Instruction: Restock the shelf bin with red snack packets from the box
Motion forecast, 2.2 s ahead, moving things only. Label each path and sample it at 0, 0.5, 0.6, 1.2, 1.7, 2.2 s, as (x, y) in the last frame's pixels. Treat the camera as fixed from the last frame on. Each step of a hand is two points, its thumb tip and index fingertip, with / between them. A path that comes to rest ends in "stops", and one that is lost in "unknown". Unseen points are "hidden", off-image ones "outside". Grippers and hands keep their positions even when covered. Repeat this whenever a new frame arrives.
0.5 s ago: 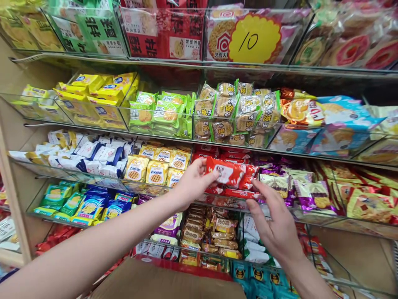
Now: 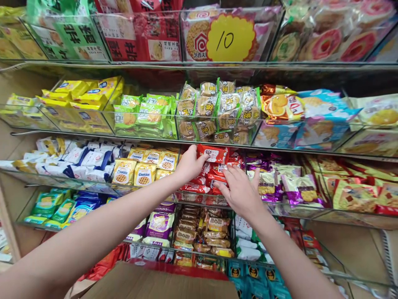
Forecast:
red snack packet: (211, 154) (220, 161) (224, 165) (221, 153) stops
left hand: (207, 156)/(202, 155) (217, 164)/(212, 153) (220, 166)/(217, 155) (212, 149)/(209, 148) (220, 154)/(218, 153) (220, 158)/(217, 154)
right hand: (216, 182)/(221, 171) (224, 182)/(229, 171) (227, 182)/(230, 171) (225, 183)/(226, 174) stops

